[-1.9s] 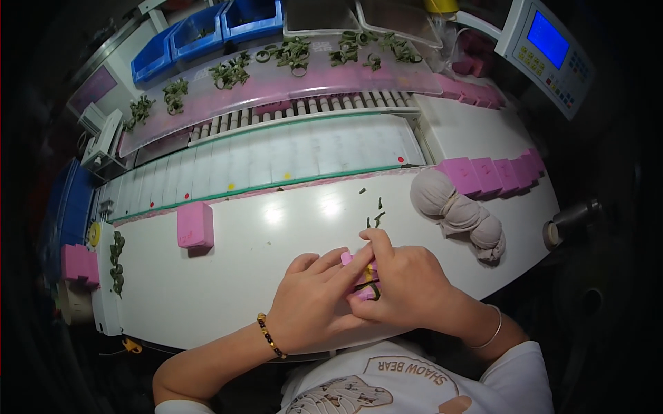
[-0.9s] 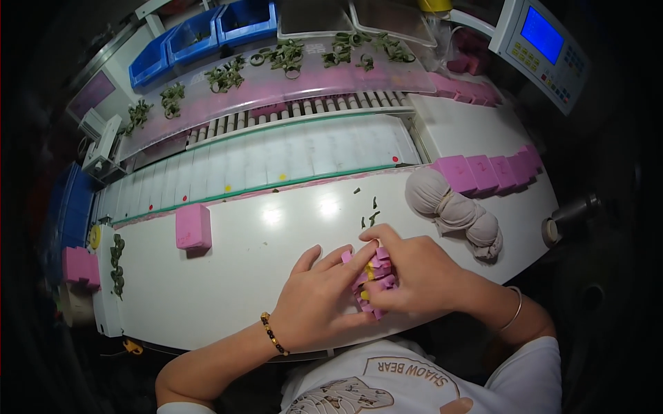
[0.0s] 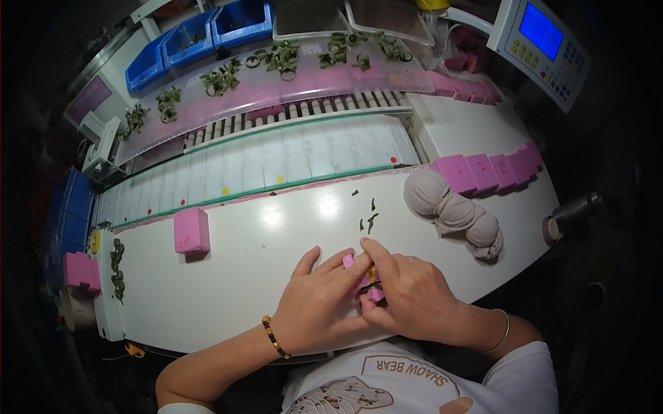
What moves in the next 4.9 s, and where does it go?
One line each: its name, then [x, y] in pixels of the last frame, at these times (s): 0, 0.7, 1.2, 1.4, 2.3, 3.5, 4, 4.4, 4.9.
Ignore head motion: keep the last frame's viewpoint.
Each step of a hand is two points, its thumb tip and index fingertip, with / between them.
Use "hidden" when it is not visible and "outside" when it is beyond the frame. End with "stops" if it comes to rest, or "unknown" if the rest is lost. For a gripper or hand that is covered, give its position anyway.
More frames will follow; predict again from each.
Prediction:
pink rubber mold block: [365, 282] [371, 279] [373, 277] [375, 279] [372, 262] [379, 270] [377, 285] stops
green wax ring: [371, 289] [377, 280] [409, 228] [393, 209] [377, 206] [377, 206] [368, 208] [349, 229] [351, 249]
pink and yellow mold insert: [375, 294] [387, 283] [426, 226] [400, 215] [384, 199] [384, 199] [374, 216] [367, 227] hidden
left hand: [367, 319]/[369, 249] [375, 318]/[368, 243] [375, 316]/[371, 234] [375, 320]/[372, 239] [372, 307]/[370, 224] [367, 306]/[387, 273] [347, 291]/[356, 268] [358, 240]/[354, 208] [363, 259]/[359, 236]
right hand: [366, 297]/[368, 239] [379, 291]/[367, 230] [411, 229]/[398, 221] [387, 222]/[385, 204] [458, 215]/[442, 169] [437, 225]/[419, 197] [386, 204]/[377, 196] [380, 230]/[380, 225] [364, 243]/[371, 236]

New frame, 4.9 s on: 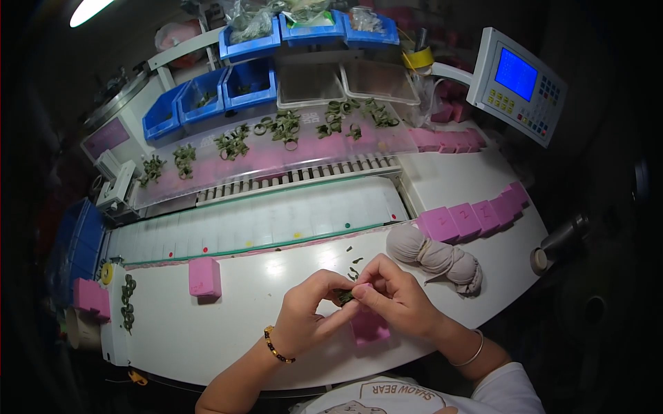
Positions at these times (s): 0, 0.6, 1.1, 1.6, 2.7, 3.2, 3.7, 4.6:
green wax ring: [345, 296] [348, 302] [332, 294] [340, 285] [350, 301] [328, 147] hidden hidden
pink and yellow mold insert: hidden hidden [349, 291] [367, 276] hidden [410, 290] [410, 303] [413, 285]
left hand: [356, 305]/[352, 285] [358, 308]/[351, 293] [342, 299]/[334, 284] [328, 286]/[325, 275] [349, 310]/[351, 289] [339, 157]/[335, 141] [347, 118]/[337, 120] [374, 287]/[385, 277]
right hand: [356, 291]/[362, 285] [361, 290]/[366, 294] [362, 281]/[371, 289] [391, 261]/[388, 277] [364, 294]/[367, 294] [386, 290]/[385, 278] [384, 302]/[384, 294] [413, 292]/[407, 270]

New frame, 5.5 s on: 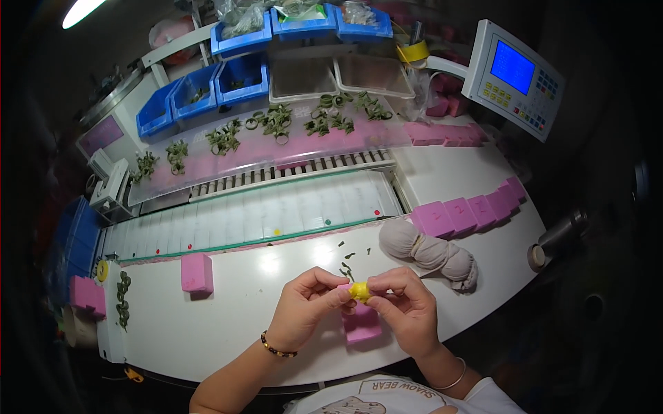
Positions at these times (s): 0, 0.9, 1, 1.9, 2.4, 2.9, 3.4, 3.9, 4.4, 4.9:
pink and yellow mold insert: [366, 291] [365, 286] [358, 282] [401, 226] [420, 229] [410, 229] [402, 228] [423, 240] [405, 240] [412, 254]
pink and yellow mold insert: [352, 292] [351, 292] [350, 288] [399, 242] [417, 241] [408, 245] [398, 243] [423, 253] [404, 251] [411, 269]
left hand: [341, 291]/[345, 282] [349, 304]/[346, 287] [343, 306]/[350, 290] [330, 305]/[328, 272] [315, 320]/[316, 296] [311, 328]/[314, 307] [318, 326]/[323, 309] [319, 327]/[325, 312] [326, 331]/[331, 316] [355, 346]/[359, 317]
right hand: [370, 302]/[369, 286] [365, 300]/[363, 274] [359, 305]/[358, 269] [394, 254]/[390, 222] [407, 252]/[411, 215] [405, 257]/[398, 233] [395, 255]/[390, 231] [420, 266]/[426, 243] [403, 261]/[407, 237] [400, 284]/[415, 241]

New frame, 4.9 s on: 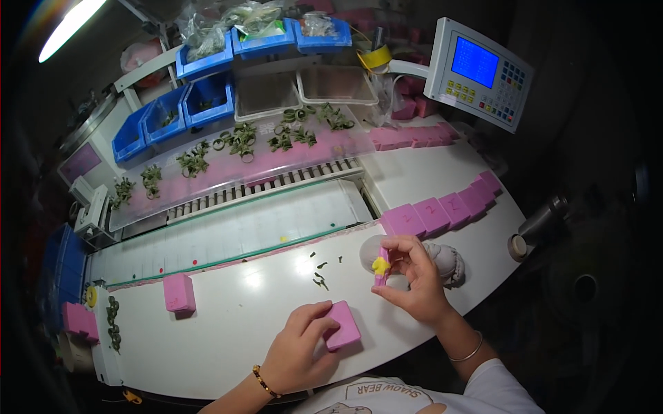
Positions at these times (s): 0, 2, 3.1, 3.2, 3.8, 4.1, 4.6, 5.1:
pink rubber mold block: [340, 326] [318, 317] [316, 316] [317, 316] [319, 319] [313, 322] [330, 327] [332, 327]
pink and yellow mold insert: [382, 259] [326, 317] [336, 320] [337, 320] [329, 320] [328, 324] [351, 330] [343, 329]
pink and yellow mold insert: [380, 274] [323, 327] [334, 333] [334, 333] [325, 334] [322, 337] [346, 341] [338, 340]
left hand: [337, 353]/[336, 325] [311, 321]/[311, 307] [324, 331]/[314, 317] [323, 331]/[313, 317] [333, 344]/[320, 321] [323, 336]/[301, 317] [320, 328]/[319, 314] [319, 327]/[317, 314]
right hand: [374, 290]/[383, 246] [325, 336]/[339, 328] [339, 342]/[336, 314] [337, 341]/[335, 313] [309, 349]/[326, 306] [305, 348]/[328, 314] [336, 352]/[356, 327] [334, 351]/[353, 322]

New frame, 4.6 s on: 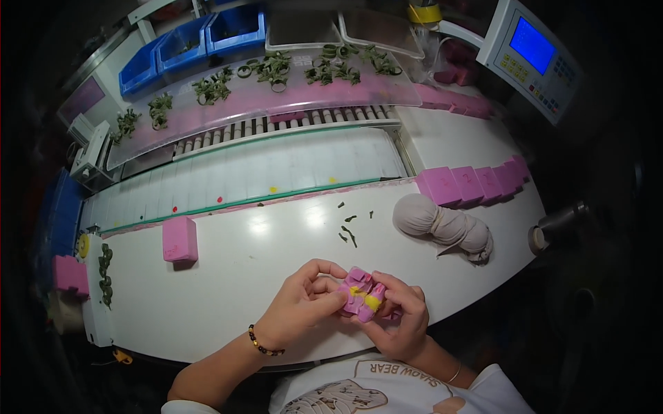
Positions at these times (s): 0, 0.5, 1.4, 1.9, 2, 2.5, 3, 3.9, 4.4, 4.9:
pink rubber mold block: [357, 293] [357, 292] [349, 291] [344, 285] [347, 285] [349, 283] [349, 283] [348, 272] [348, 254] [340, 263]
pink and yellow mold insert: [375, 297] [367, 295] [358, 290] [347, 281] [348, 280] [351, 280] [351, 279] hidden hidden hidden
pink and yellow mold insert: [368, 309] [360, 307] [354, 297] [342, 287] [344, 285] [347, 284] [347, 283] hidden hidden hidden
left hand: [342, 292]/[341, 274] [341, 290]/[338, 275] [361, 303]/[343, 275] [345, 291]/[334, 272] [342, 289]/[333, 268] [333, 301]/[335, 266] [346, 304]/[336, 270] [341, 290]/[333, 251] [343, 291]/[318, 251] [345, 292]/[320, 265]
right hand: [353, 320]/[385, 296] [352, 318]/[381, 289] [357, 310]/[363, 265] [344, 307]/[351, 260] [341, 310]/[354, 264] [341, 305]/[358, 271] [341, 307]/[360, 251] [352, 290]/[357, 253] [361, 254]/[364, 246] [333, 296]/[358, 263]

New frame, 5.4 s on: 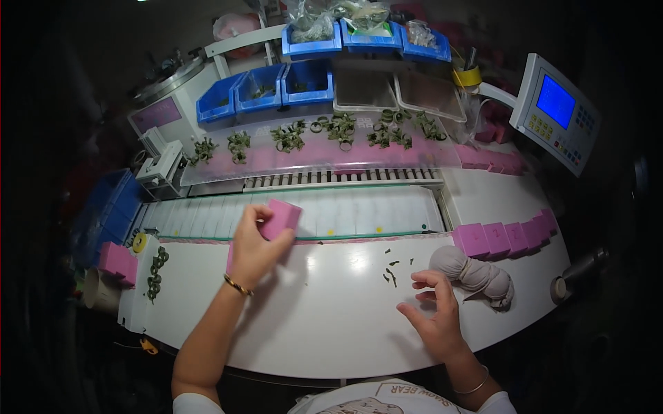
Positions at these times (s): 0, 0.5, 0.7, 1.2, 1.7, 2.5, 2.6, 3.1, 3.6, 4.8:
pink rubber mold block: [280, 220] [241, 199] [228, 202] [209, 203] [203, 201] [210, 199] [207, 199] [185, 204] stops
pink rubber mold block: [231, 259] [231, 259] [231, 259] [231, 259] [231, 259] [231, 259] [231, 259] [244, 257] [340, 296] [373, 302]
left hand: [286, 232]/[268, 215] [250, 203]/[233, 196] [229, 196]/[215, 195] [220, 222]/[198, 211] [213, 204]/[192, 193] [222, 201]/[202, 191] [218, 202]/[197, 193] [253, 270]/[234, 235] [357, 315]/[338, 274] [348, 297]/[369, 286]
right hand: [398, 310]/[416, 279] [410, 311]/[422, 287] [412, 312]/[423, 289] [411, 314]/[421, 294] unknown

